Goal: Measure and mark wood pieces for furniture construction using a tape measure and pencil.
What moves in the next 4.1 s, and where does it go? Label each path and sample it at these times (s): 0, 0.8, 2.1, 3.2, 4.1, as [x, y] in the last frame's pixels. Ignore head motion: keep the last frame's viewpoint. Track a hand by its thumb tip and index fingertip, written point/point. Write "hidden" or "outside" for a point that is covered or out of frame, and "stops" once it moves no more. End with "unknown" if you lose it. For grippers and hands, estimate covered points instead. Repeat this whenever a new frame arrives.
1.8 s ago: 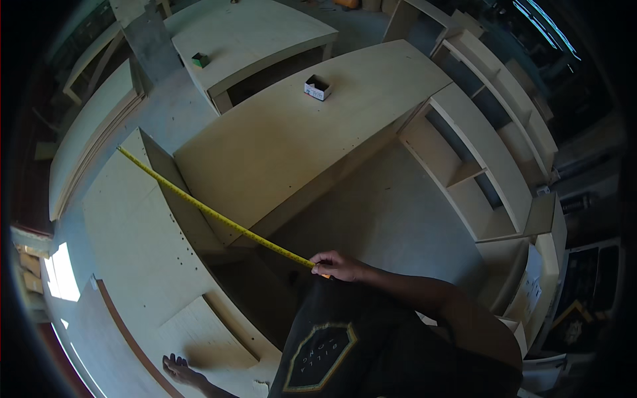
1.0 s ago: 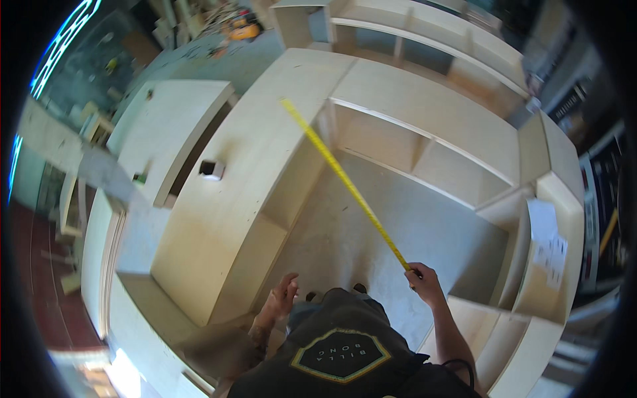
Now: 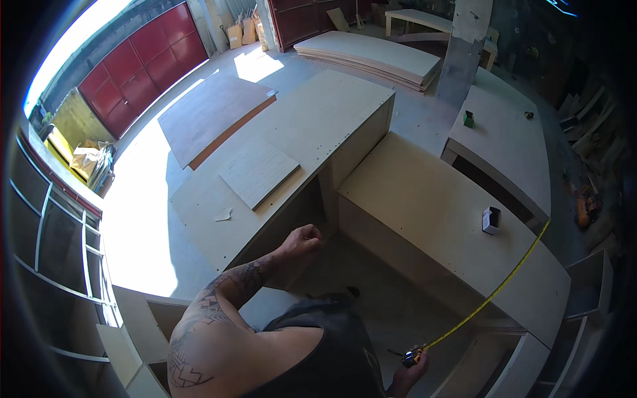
yellow tape measure: [412, 356] [370, 215] [336, 191] [332, 198] [334, 206]
left hand: [318, 239]/[317, 238] [232, 177]/[232, 178] [234, 175]/[233, 176] stops
right hand: [425, 354]/[422, 347] [378, 202]/[376, 200] [340, 178]/[339, 177] [337, 187]/[336, 186] [340, 194]/[338, 193]

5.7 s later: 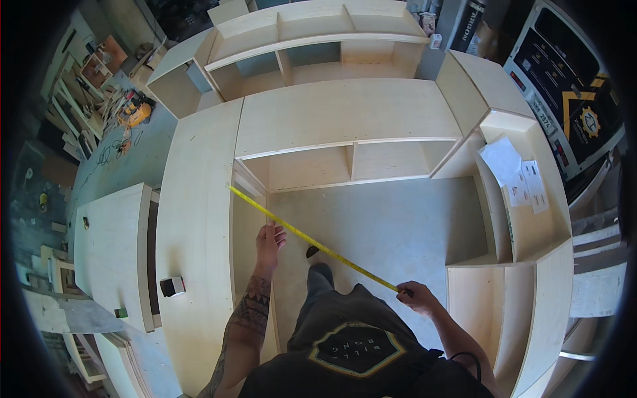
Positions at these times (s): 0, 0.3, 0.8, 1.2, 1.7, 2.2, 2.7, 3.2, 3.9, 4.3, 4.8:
yellow tape measure: [405, 292] [399, 264] [413, 229] [420, 219] [390, 209] [374, 219] [369, 223] [408, 246] [441, 221] [441, 203] [438, 203]
left hand: [274, 228]/[279, 230] [273, 190]/[276, 194] [270, 184]/[271, 186] [270, 175]/[272, 177] [260, 168]/[260, 168] [255, 166]/[256, 166] [253, 167]/[255, 167] [316, 175]/[318, 175] [371, 155]/[371, 155] [367, 153]/[367, 153] [365, 154]/[365, 153]
right hand: [397, 297]/[398, 291] [399, 271]/[400, 266] [417, 246]/[418, 235] [430, 232]/[430, 236] [385, 200]/[386, 207] [371, 203]/[373, 209] [367, 203]/[369, 207] [415, 226]/[410, 231] [452, 202]/[448, 208] [453, 185]/[448, 193] [452, 185]/[447, 192]

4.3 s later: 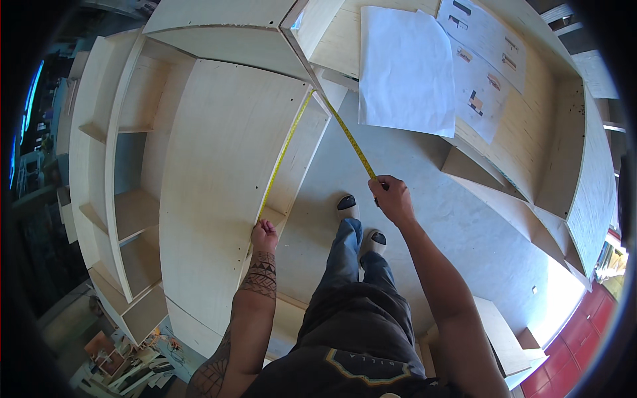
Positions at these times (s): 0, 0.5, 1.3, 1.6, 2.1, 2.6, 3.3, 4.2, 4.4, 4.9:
yellow tape measure: [379, 186] [376, 186] [421, 252] [396, 282] [347, 306] [333, 298] [332, 288] stops
left hand: [260, 218]/[259, 221] [259, 218]/[258, 221] [281, 258]/[286, 257] [263, 292]/[263, 290] [241, 301]/[242, 299] [239, 306]/[237, 305] [234, 308]/[234, 305] stops
right hand: [373, 183]/[375, 187] [370, 182]/[374, 185] [414, 237]/[415, 244] [387, 272]/[388, 275] [335, 294]/[339, 296] [311, 302]/[318, 298] stops

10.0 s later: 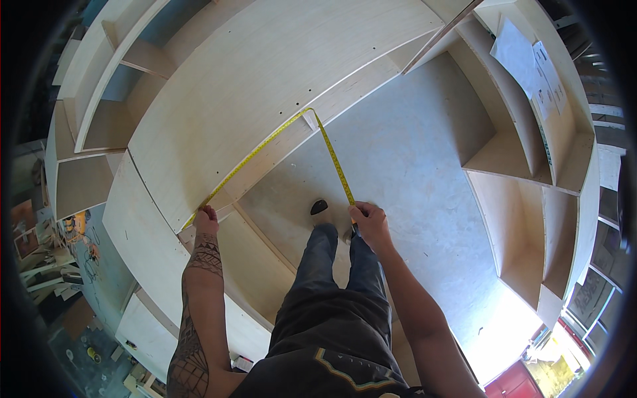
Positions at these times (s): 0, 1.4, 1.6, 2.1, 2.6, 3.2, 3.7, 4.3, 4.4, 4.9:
yellow tape measure: [356, 212] [377, 243] [375, 233] [362, 221] [369, 225] [362, 221] [360, 221] [359, 227] [361, 222] [356, 210]
left hand: [199, 205]/[202, 204] [210, 198]/[213, 198] [210, 198]/[213, 197] [203, 205]/[204, 202] [208, 207]/[208, 202] [204, 207]/[204, 202] [203, 206]/[204, 201] [203, 198]/[206, 198] [200, 198]/[203, 197] [202, 205]/[203, 202]
right hand: [353, 208]/[353, 207] [374, 238]/[375, 238] [371, 228]/[372, 229] [359, 216]/[360, 216] [363, 213]/[364, 214] [357, 209]/[358, 210] [355, 210]/[356, 211] [360, 229]/[363, 226] [359, 224]/[362, 222] [354, 209]/[355, 209]

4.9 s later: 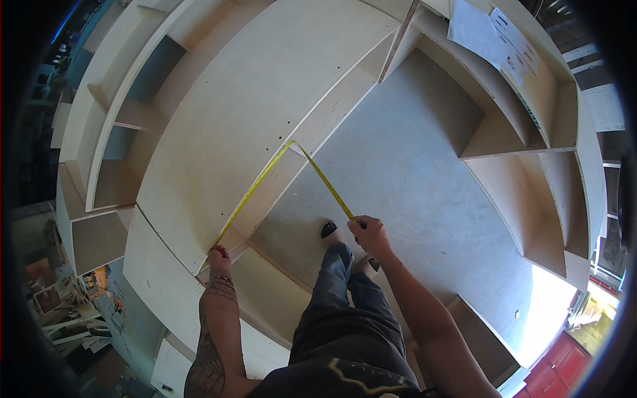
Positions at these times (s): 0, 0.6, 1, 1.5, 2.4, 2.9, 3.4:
yellow tape measure: [357, 224] [359, 229] [430, 296] [436, 320] [425, 367] hidden hidden
left hand: [214, 247]/[215, 243] [214, 245]/[215, 244] [271, 232]/[273, 235] [439, 245]/[436, 248] [502, 352]/[501, 349] outside outside
right hand: [351, 223]/[353, 223] [354, 227]/[359, 227] [422, 299]/[425, 293] [439, 333]/[442, 323] [430, 365]/[423, 366] [396, 375]/[388, 372] [386, 367]/[377, 363]

